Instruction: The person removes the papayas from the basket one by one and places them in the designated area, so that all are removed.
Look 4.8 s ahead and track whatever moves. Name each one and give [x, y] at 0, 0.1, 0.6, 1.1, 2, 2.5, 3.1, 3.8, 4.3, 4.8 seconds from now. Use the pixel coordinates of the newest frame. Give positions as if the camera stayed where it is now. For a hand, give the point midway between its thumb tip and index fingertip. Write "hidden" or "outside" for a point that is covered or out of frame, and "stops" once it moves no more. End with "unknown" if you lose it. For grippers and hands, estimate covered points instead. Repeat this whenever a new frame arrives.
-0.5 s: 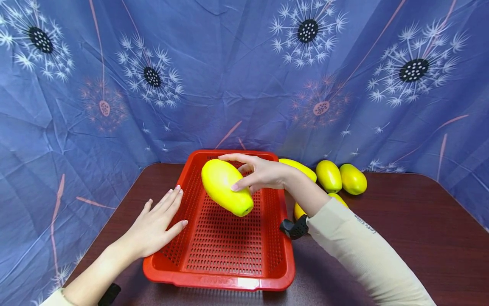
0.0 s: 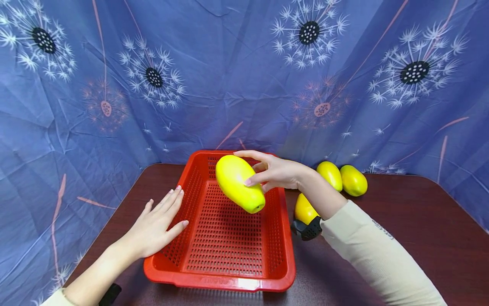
large yellow papaya: [240, 184] [244, 183] [259, 179] [277, 177] [305, 178] [322, 182] [341, 187] [367, 195] [377, 207] hidden
right hand: [244, 168] [247, 167] [265, 163] [284, 161] [314, 163] [332, 166] [355, 171] [382, 180] [392, 192] unknown

